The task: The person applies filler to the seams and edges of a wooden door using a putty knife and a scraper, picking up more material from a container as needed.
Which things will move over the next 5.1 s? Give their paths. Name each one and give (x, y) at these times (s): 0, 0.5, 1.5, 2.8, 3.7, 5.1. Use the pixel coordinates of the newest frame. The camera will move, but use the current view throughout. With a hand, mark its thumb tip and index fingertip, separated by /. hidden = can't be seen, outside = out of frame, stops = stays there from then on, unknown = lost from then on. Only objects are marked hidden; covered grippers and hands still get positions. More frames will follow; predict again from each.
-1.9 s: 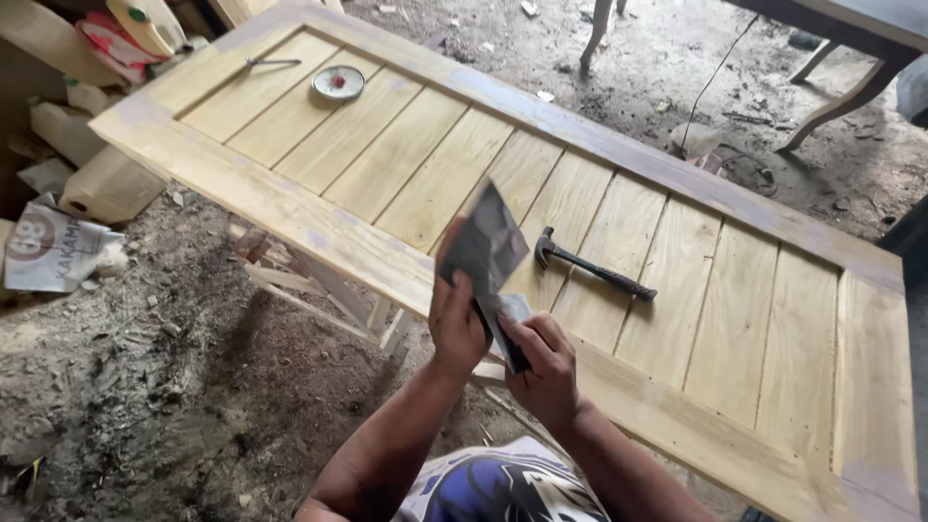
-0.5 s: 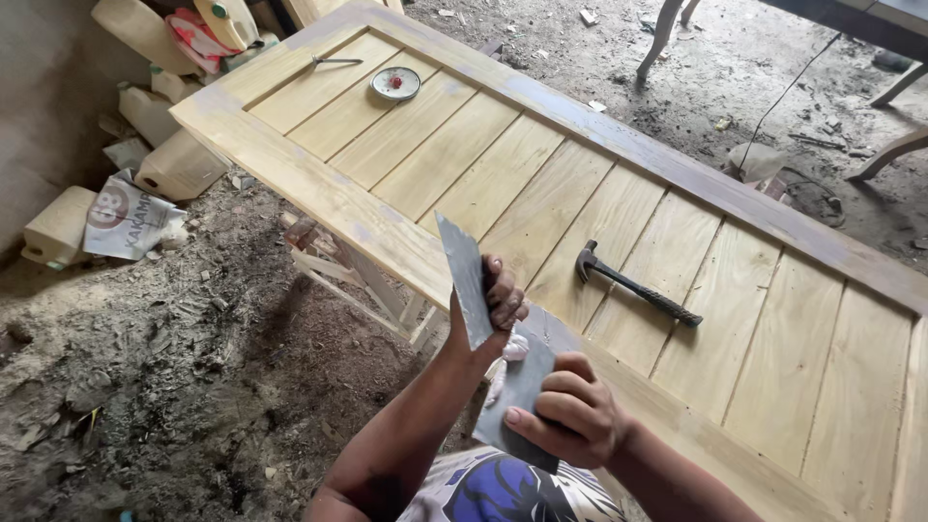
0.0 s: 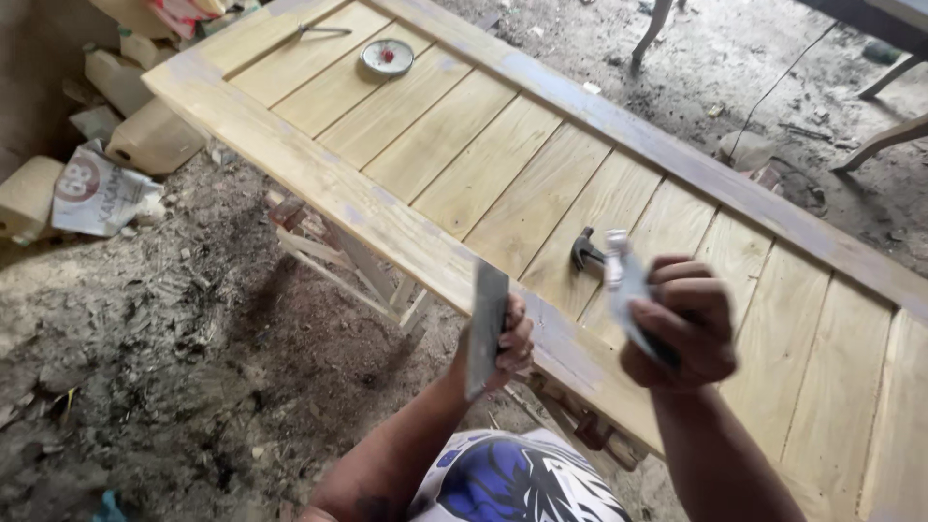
large gray metal scraper: (486, 328) (501, 276) (557, 342) (553, 277) (455, 252) outside
small metal putty blade: (632, 302) (505, 387) (598, 339) (632, 339) (520, 312) (533, 321)
left hand: (497, 302)/(522, 318) (503, 291)/(528, 298) (527, 311)/(538, 299) (523, 268)/(524, 242) (441, 266)/(430, 237) outside
right hand: (625, 322)/(634, 307) (500, 422)/(489, 413) (583, 288)/(588, 254) (632, 360)/(635, 334) (540, 314)/(522, 311) (544, 328)/(531, 335)

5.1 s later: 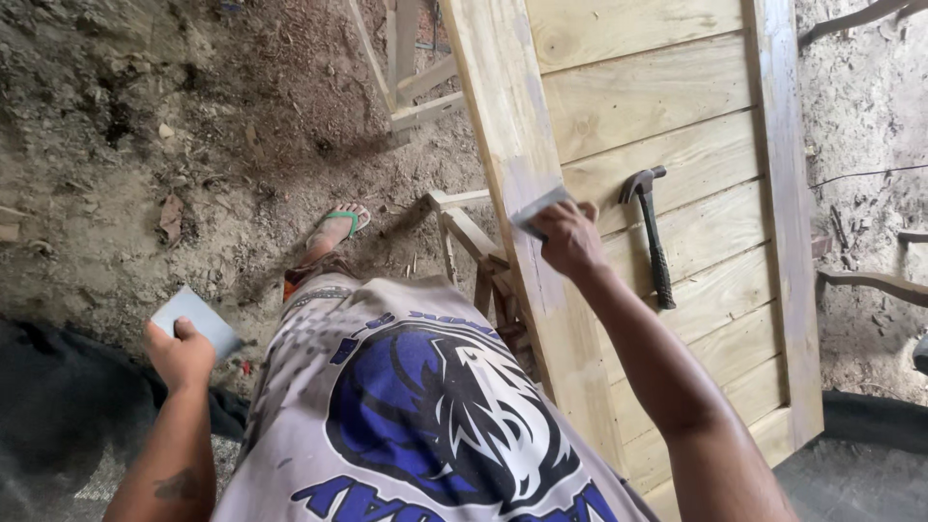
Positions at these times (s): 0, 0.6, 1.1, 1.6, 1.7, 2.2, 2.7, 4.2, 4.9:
large gray metal scraper: (196, 325) (217, 300) (215, 260) (176, 158) (182, 145) (201, 108) (451, 76) (668, 274) (607, 140)
small metal putty blade: (541, 213) (557, 297) (579, 273) (527, 236) (525, 249) (544, 223) (528, 129) (707, 366) (588, 306)
left hand: (182, 314)/(166, 316) (209, 291)/(190, 286) (211, 241)/(188, 229) (175, 140)/(159, 128) (176, 132)/(163, 123) (195, 88)/(187, 86) (425, 39)/(434, 30) (678, 254)/(683, 241) (604, 125)/(602, 124)
right hand: (546, 228)/(529, 225) (561, 322)/(543, 306) (585, 289)/(577, 262) (497, 250)/(529, 238) (511, 266)/(525, 250) (539, 230)/(540, 227) (514, 157)/(538, 124) (691, 348)/(707, 342) (590, 308)/(588, 301)

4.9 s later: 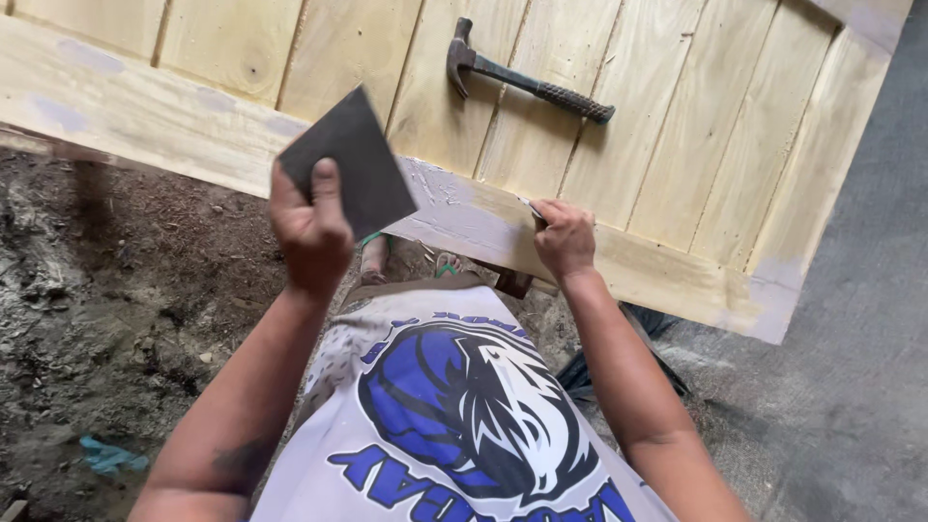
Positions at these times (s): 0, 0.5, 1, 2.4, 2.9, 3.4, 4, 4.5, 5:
large gray metal scraper: (348, 165) (307, 203) (309, 207) (300, 212) (290, 217) (356, 259) (386, 285) (487, 270) (672, 244)
small metal putty blade: (534, 215) (523, 217) (583, 248) (535, 213) (629, 258) (653, 264) (649, 269) (605, 255) (674, 298)
left hand: (328, 167)/(330, 157) (285, 192)/(289, 185) (288, 196)/(288, 181) (273, 201)/(276, 186) (263, 204)/(269, 190) (333, 254)/(336, 233) (367, 276)/(367, 255) (475, 258)/(475, 235) (656, 234)/(662, 213)
right hand: (536, 216)/(530, 209) (532, 240)/(520, 215) (592, 265)/(582, 242) (538, 220)/(530, 219) (642, 265)/(627, 254) (644, 275)/(637, 260) (639, 280)/(635, 267) (618, 266)/(610, 248) (668, 327)/(665, 302)

